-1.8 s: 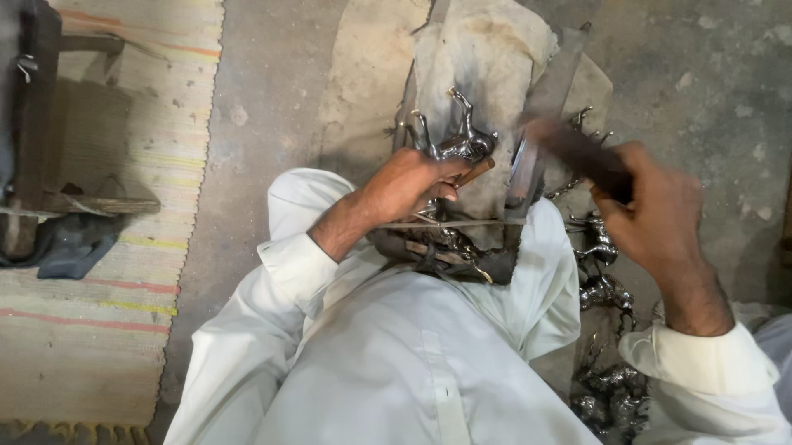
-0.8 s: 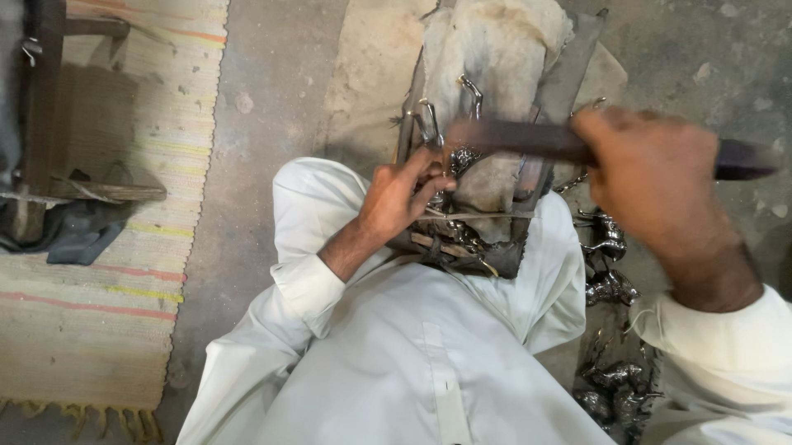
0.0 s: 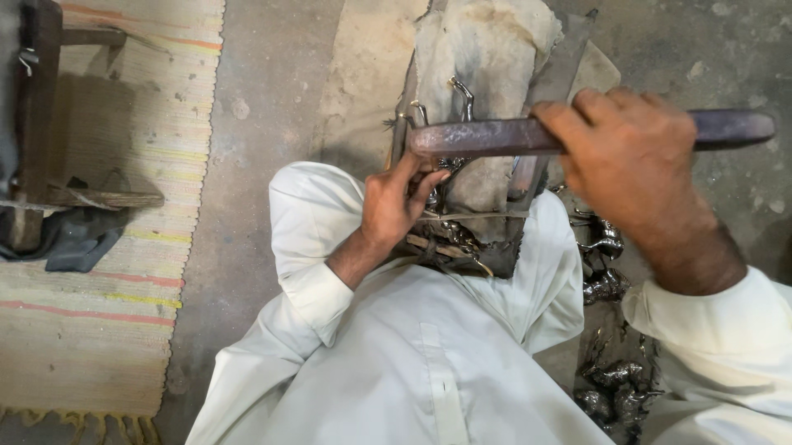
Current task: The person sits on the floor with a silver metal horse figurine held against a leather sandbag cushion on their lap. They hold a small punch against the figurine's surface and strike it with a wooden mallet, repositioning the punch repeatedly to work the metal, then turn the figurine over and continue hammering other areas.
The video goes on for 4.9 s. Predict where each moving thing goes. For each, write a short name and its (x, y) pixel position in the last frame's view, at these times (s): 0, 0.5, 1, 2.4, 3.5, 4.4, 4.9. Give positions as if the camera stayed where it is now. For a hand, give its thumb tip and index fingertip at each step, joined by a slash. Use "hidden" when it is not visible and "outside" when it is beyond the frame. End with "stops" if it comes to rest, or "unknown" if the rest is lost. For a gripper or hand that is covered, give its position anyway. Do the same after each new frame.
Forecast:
dark wooden mallet stick: (592, 133) (612, 142) (590, 184) (593, 132) (612, 139) (575, 138) (553, 187)
small wooden-handled punch: (422, 166) (461, 148) (479, 158) (419, 163) (458, 152) (414, 162) (394, 136)
left hand: (442, 174)/(430, 158) (455, 172)/(459, 139) (461, 183)/(474, 156) (437, 177)/(419, 164) (457, 176)/(454, 149) (437, 178)/(418, 162) (413, 162)/(404, 136)
right hand: (558, 133)/(548, 108) (595, 162)/(603, 126) (581, 203)/(589, 171) (576, 138)/(568, 118) (601, 154)/(598, 121) (560, 153)/(548, 126) (528, 207)/(538, 187)

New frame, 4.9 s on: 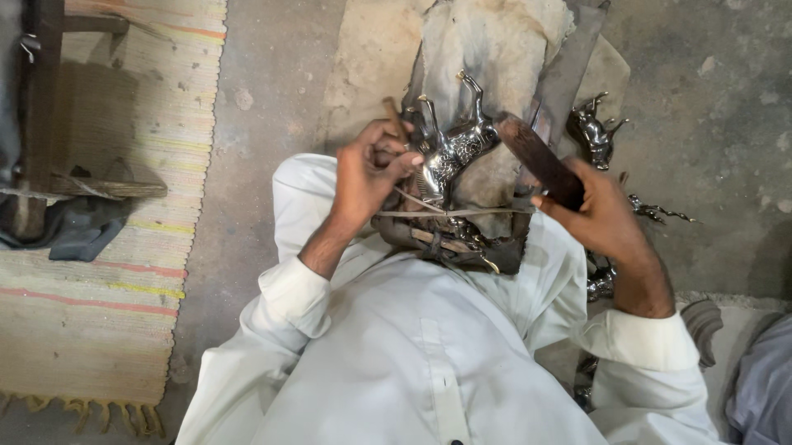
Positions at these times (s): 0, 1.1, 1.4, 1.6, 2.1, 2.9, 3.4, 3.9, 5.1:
dark wooden mallet stick: (559, 183) (617, 146) (620, 136) (614, 142) (612, 151) (502, 247) (526, 237) (544, 256) (553, 266)
small wooden-handled punch: (400, 129) (479, 127) (482, 130) (465, 130) (452, 129) (403, 124) hidden hidden (391, 208)
silver horned animal figurine: (447, 159) (447, 159) (447, 159) (447, 159) (447, 159) (447, 159) (447, 159) (455, 209) (450, 225)
thin grey rope strap: (455, 213) (455, 213) (455, 213) (455, 213) (455, 213) (455, 213) (449, 213) (455, 259) (461, 211)
left hand: (419, 156)/(409, 129) (474, 154)/(469, 125) (477, 158)/(474, 125) (469, 154)/(461, 126) (460, 152)/(454, 122) (393, 134)/(404, 122) (397, 216)/(404, 199) (413, 253)/(435, 240) (408, 223)/(408, 208)
right hand: (534, 203)/(544, 183) (572, 158)/(601, 143) (604, 159)/(616, 120) (600, 159)/(607, 121) (593, 164)/(598, 129) (470, 259)/(475, 250) (489, 248)/(492, 242) (514, 269)/(522, 259) (531, 276)/(550, 269)

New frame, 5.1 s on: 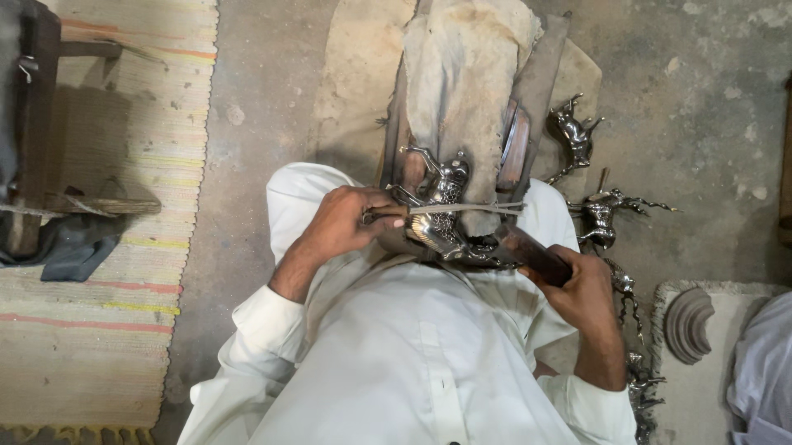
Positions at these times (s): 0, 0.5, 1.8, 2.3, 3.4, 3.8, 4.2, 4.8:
dark wooden mallet stick: (544, 262) (538, 270) (569, 264) (551, 260) (538, 246) (572, 206) (529, 142) (580, 96)
small wooden-handled punch: (384, 211) (366, 214) (380, 234) (345, 175) (429, 246) (418, 148) (419, 154) (456, 145)
left hand: (401, 225)/(400, 211) (388, 212)/(373, 223) (384, 214)/(384, 202) (355, 169)/(346, 155) (431, 198)/(434, 195) (443, 170)/(429, 154) (446, 172)/(426, 167) (461, 169)/(451, 148)
right hand: (524, 273)/(542, 265) (533, 277)/(538, 262) (535, 276)/(540, 268) (528, 245)/(529, 240) (515, 237)/(511, 227) (552, 215)/(544, 196) (522, 164)/(529, 130) (562, 117)/(566, 79)

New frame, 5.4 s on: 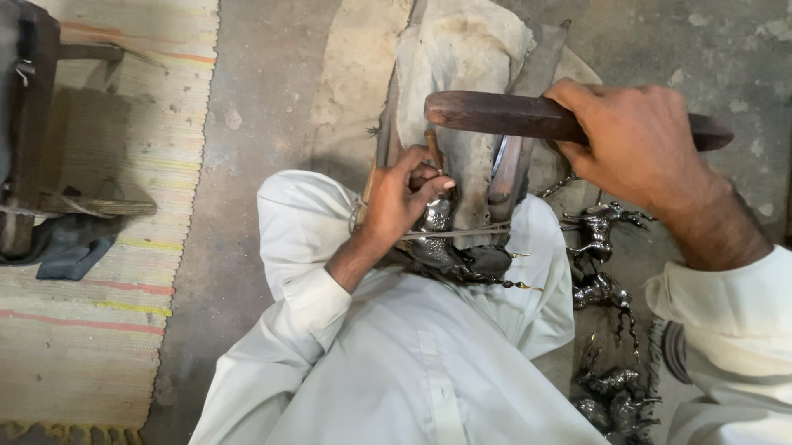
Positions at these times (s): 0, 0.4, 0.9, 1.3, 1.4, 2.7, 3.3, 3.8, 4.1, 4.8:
dark wooden mallet stick: (575, 122) (621, 132) (626, 166) (619, 191) (626, 188) (604, 122) (587, 90) (572, 88) (580, 123) (547, 111)
small wooden-handled punch: (436, 155) (458, 155) (476, 164) (484, 175) (486, 180) (452, 152) (436, 157) (430, 167) (399, 161) (414, 159)
left hand: (449, 183)/(433, 161) (463, 183)/(451, 160) (469, 191)/(472, 163) (467, 196)/(479, 174) (472, 198)/(485, 177) (458, 180)/(445, 161) (451, 179)/(427, 168) (447, 180)/(429, 174) (427, 173)/(414, 162) (444, 179)/(423, 177)
right hand: (558, 139)/(556, 104) (609, 148)/(598, 113) (612, 183)/(614, 149) (606, 202)/(616, 174) (607, 199)/(622, 172) (589, 144)/(575, 108) (571, 116)/(559, 74) (563, 114)/(550, 65) (564, 147)/(562, 114) (527, 128)/(514, 90)

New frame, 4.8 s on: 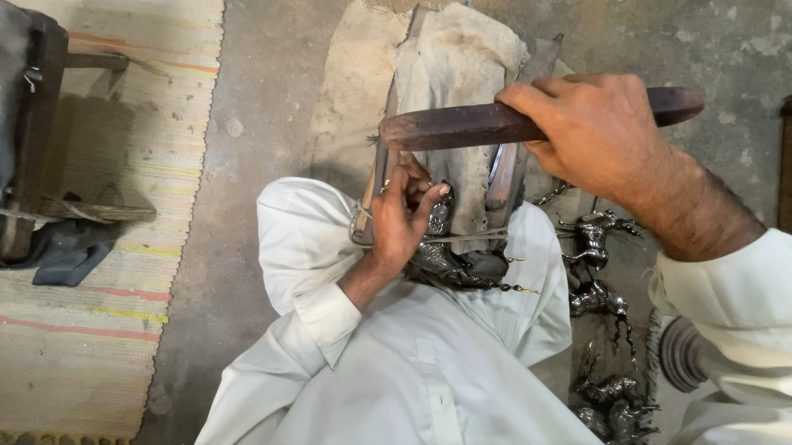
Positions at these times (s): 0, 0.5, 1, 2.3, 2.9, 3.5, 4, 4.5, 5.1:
dark wooden mallet stick: (542, 120) (595, 102) (585, 122) (585, 134) (602, 133) (608, 182) (593, 183) (609, 157) (608, 192)
small wooden-handled punch: (412, 167) (430, 177) (434, 161) (442, 146) (461, 158) (488, 171) (451, 162) (466, 177) (486, 179)
left hand: (442, 186)/(421, 185) (449, 190)/(425, 183) (451, 183)/(431, 171) (452, 177)/(444, 150) (464, 185)/(455, 159) (474, 196)/(488, 168) (455, 188)/(446, 163) (464, 198)/(460, 176) (470, 202)/(484, 176)
right hand: (523, 136)/(509, 99) (560, 122)/(534, 97) (572, 143)/(549, 106) (570, 156)/(567, 120) (583, 148)/(572, 108) (597, 199)/(596, 164) (581, 201)/(595, 182) (600, 176)/(595, 141) (598, 200)/(611, 177)

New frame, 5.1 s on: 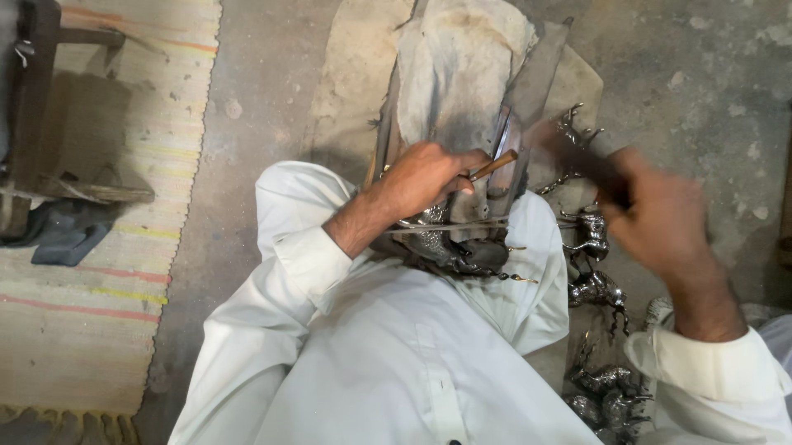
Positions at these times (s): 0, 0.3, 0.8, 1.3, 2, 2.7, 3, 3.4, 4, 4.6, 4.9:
dark wooden mallet stick: (613, 183) (608, 198) (596, 195) (595, 130) (565, 103) (578, 114) (562, 130) (557, 194) (555, 203) (610, 118) (585, 156)
small wooden-handled punch: (489, 167) (492, 172) (439, 151) (420, 180) (407, 182) (417, 186) (411, 190) (375, 159) (479, 138) stops
left hand: (472, 190)/(487, 164) (472, 192)/(490, 173) (447, 179)/(437, 151) (444, 189)/(432, 180) (440, 182)/(419, 178) (445, 186)/(423, 180) (444, 183)/(418, 182) (403, 178)/(392, 152) (476, 170)/(480, 136) (474, 169)/(475, 141) (483, 172)/(484, 132)
right hand: (602, 190)/(616, 167) (599, 210)/(606, 185) (587, 214)/(591, 184) (557, 134)/(540, 117) (494, 161)/(492, 107) (505, 158)/(502, 119) (513, 142)/(500, 127) (543, 214)/(563, 200) (531, 228)/(538, 203) (588, 142)/(612, 113) (572, 175)/(584, 150)

